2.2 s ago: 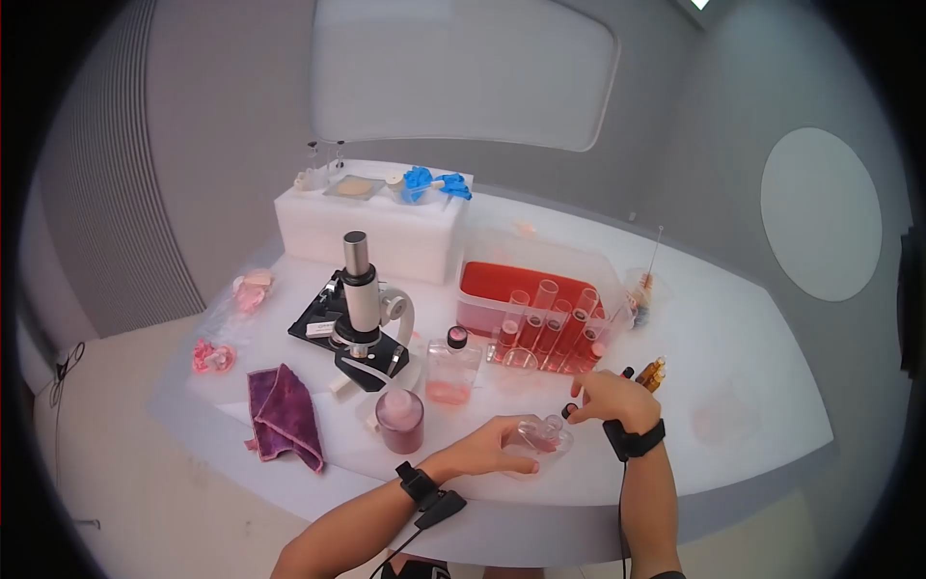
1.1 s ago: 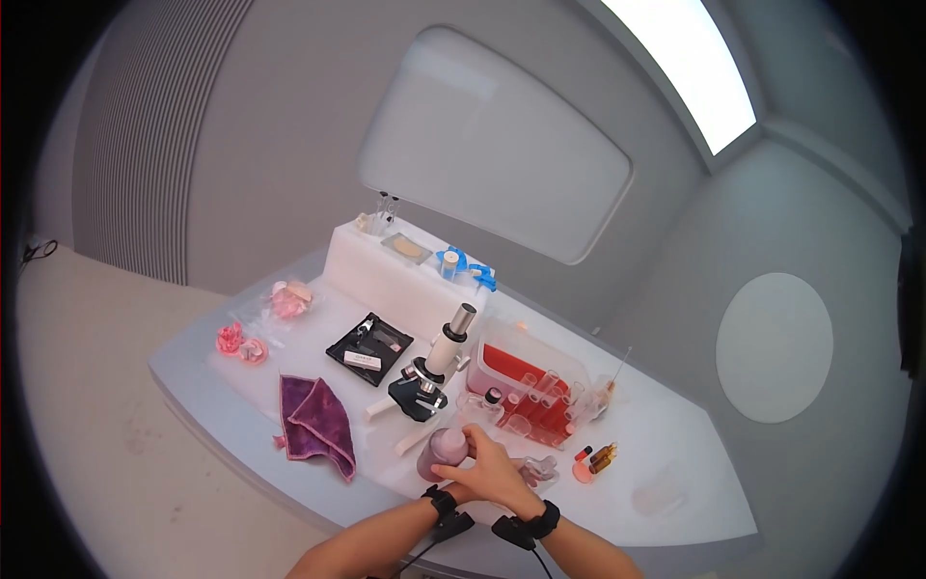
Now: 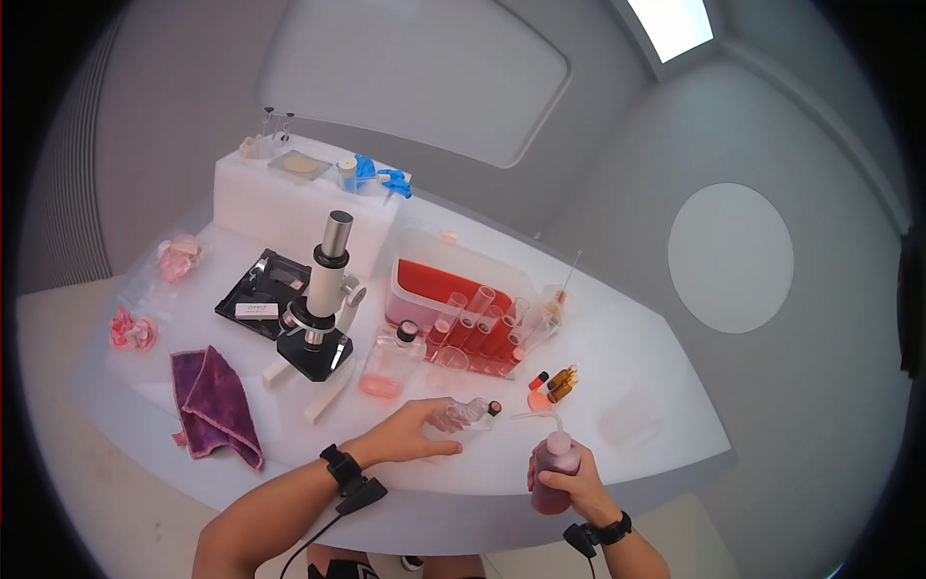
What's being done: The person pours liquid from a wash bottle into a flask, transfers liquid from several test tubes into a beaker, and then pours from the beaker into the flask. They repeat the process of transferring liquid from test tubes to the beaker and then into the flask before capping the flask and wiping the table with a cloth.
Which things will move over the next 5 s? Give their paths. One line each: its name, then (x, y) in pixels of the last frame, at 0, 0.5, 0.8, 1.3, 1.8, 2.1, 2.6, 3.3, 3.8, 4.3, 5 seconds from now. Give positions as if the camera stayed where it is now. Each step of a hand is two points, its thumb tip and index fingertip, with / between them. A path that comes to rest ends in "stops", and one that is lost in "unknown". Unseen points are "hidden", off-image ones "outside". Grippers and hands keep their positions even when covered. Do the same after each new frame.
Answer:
wash bottle with red liquid: (554, 473) (547, 460) (542, 458) (550, 459) (531, 450) (533, 449) (534, 444) (533, 438) stops
right hand: (537, 478)/(538, 455) (524, 468)/(536, 445) (512, 473)/(535, 442) (517, 471)/(540, 440) (510, 452)/(520, 431) (526, 427)/(530, 426) (531, 427)/(532, 401) (537, 412)/(541, 413) (532, 411)/(529, 423) (538, 401)/(529, 430) (530, 406)/(527, 416)

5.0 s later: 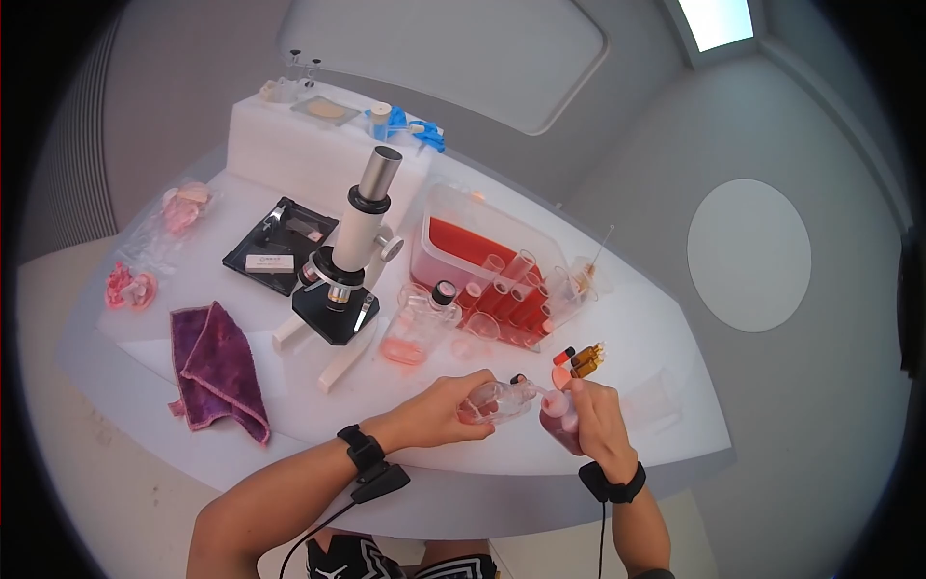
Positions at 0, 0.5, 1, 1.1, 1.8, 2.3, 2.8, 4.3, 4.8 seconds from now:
wash bottle with red liquid: (561, 420) (564, 416) (562, 413) (563, 411) (561, 408) (560, 407) (573, 399) (554, 412) (555, 414)
clear flat glass flask: (498, 402) (496, 404) (492, 406) (491, 406) (491, 398) (488, 398) (520, 388) (480, 405) (491, 404)
left hand: (491, 432)/(494, 396) (491, 432)/(492, 399) (484, 384)/(489, 401) (483, 384)/(488, 398) (469, 370)/(481, 392) (471, 369)/(481, 390) (508, 357)/(503, 385) (479, 365)/(472, 388) (496, 370)/(486, 387)
right hand: (570, 385)/(563, 395) (571, 385)/(574, 398) (559, 394)/(573, 392) (574, 378)/(572, 395) (575, 374)/(570, 393) (573, 375)/(576, 393) (597, 364)/(570, 383) (562, 398)/(566, 383) (568, 391)/(553, 394)

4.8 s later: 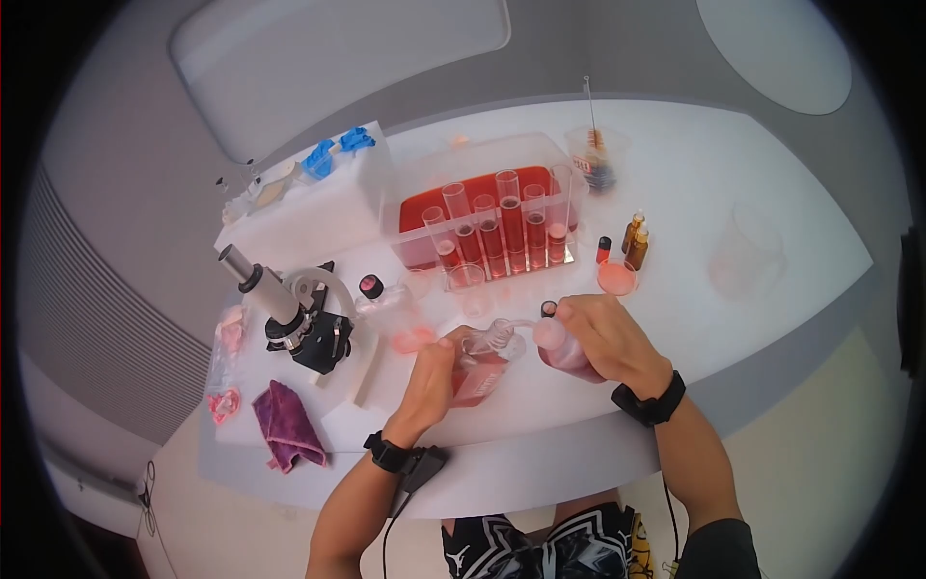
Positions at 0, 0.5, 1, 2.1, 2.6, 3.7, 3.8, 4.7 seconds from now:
wash bottle with red liquid: (564, 347) (562, 344) (561, 337) (562, 328) (567, 334) stops
left hand: (446, 334)/(483, 344) (473, 356)/(481, 340) (469, 354)/(477, 340) (460, 348)/(473, 340) (476, 355)/(478, 346) stops
right hand: (561, 313)/(561, 320) (545, 335)/(548, 322) (551, 382)/(547, 340) (547, 335)/(559, 311) (576, 300)/(588, 321) (564, 319)/(565, 316) (566, 318)/(567, 314) (571, 310)/(581, 318)

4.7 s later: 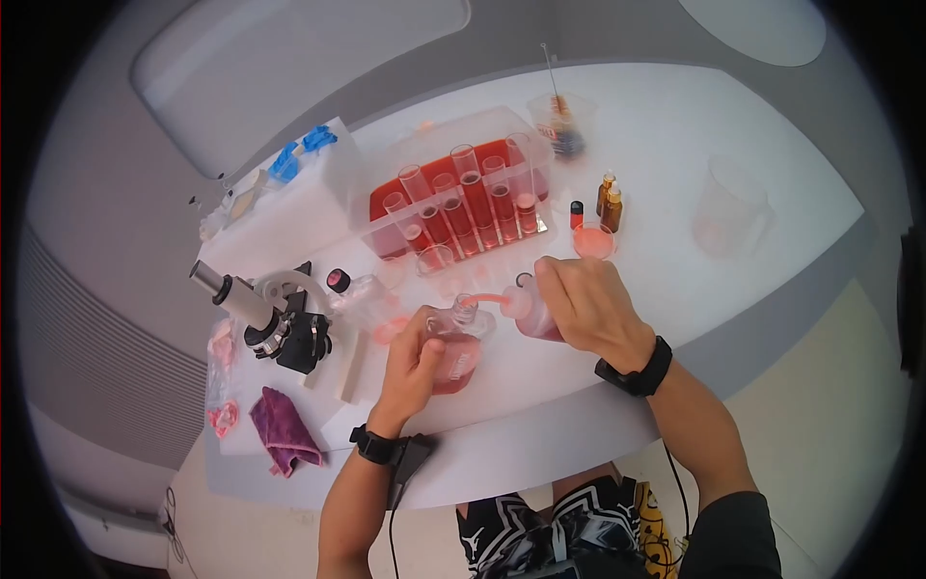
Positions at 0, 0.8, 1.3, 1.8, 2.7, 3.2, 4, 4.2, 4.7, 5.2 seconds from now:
wash bottle with red liquid: (537, 311) (536, 315) (535, 306) (635, 236) (635, 255) (642, 254) stops
clear flat glass flask: (456, 349) (456, 348) (446, 347) (421, 337) (434, 334) (388, 360) (366, 363) stops
left hand: (444, 338)/(444, 328) (443, 337)/(447, 332) (435, 335)/(442, 324) (435, 342)/(422, 314) (443, 348)/(425, 310) (395, 384)/(378, 347) (480, 431)/(462, 403) (530, 363)/(524, 347) (496, 346)/(489, 339) (476, 338)/(463, 329)
right hand: (539, 281)/(552, 287) (534, 286)/(541, 280) (529, 342)/(530, 289) (623, 221)/(628, 197) (633, 271)/(619, 222) (656, 263)/(638, 189) (748, 212)/(736, 205) (712, 223)/(705, 221) (515, 290)/(496, 276) (438, 294)/(418, 260)

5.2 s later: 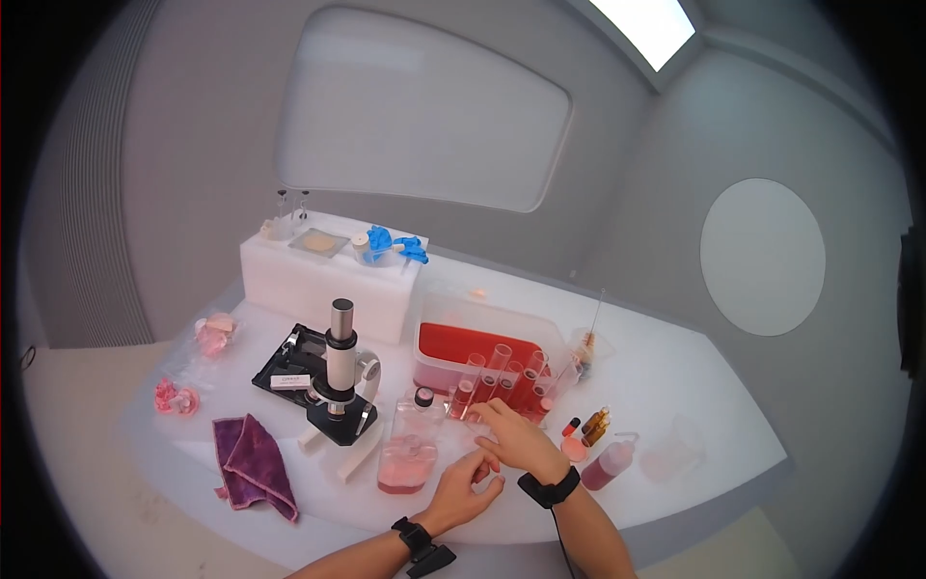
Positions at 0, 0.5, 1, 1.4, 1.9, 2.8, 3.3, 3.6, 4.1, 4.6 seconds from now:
small glass beaker: (475, 424) (495, 459) (481, 471) (481, 470) (478, 457) (484, 455) stops
test tube with orange-red liquid: (547, 402) (547, 402) (547, 401) (552, 394) (568, 380) (532, 430) stops
left hand: (501, 482)/(494, 473) (501, 486)/(484, 440) (496, 483)/(492, 444) (498, 482)/(494, 443) (501, 472)/(492, 433) stops
right hand: (481, 441)/(475, 410) (515, 459)/(512, 436) (566, 389)/(586, 353) (564, 373)/(574, 363) (575, 372)/(582, 357) (535, 446)/(525, 418) stops

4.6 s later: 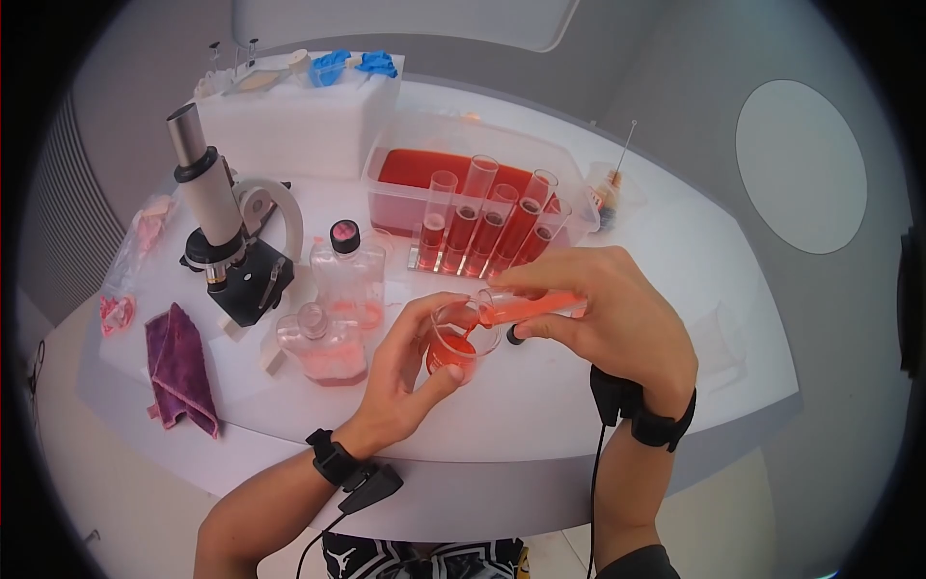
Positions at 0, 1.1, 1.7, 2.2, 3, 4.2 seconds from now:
test tube with orange-red liquid: (530, 305) (592, 224) (578, 227) (573, 235) (544, 239) hidden
left hand: (465, 371)/(457, 296) (466, 369)/(460, 298) (471, 371)/(464, 302) (475, 372)/(468, 301) (478, 383)/(478, 315) (475, 378)/(472, 314)
right hand: (528, 327)/(508, 283) (609, 205)/(625, 191) (599, 204)/(619, 182) (583, 214)/(608, 190) (650, 366)/(689, 335) (543, 232)/(567, 210)

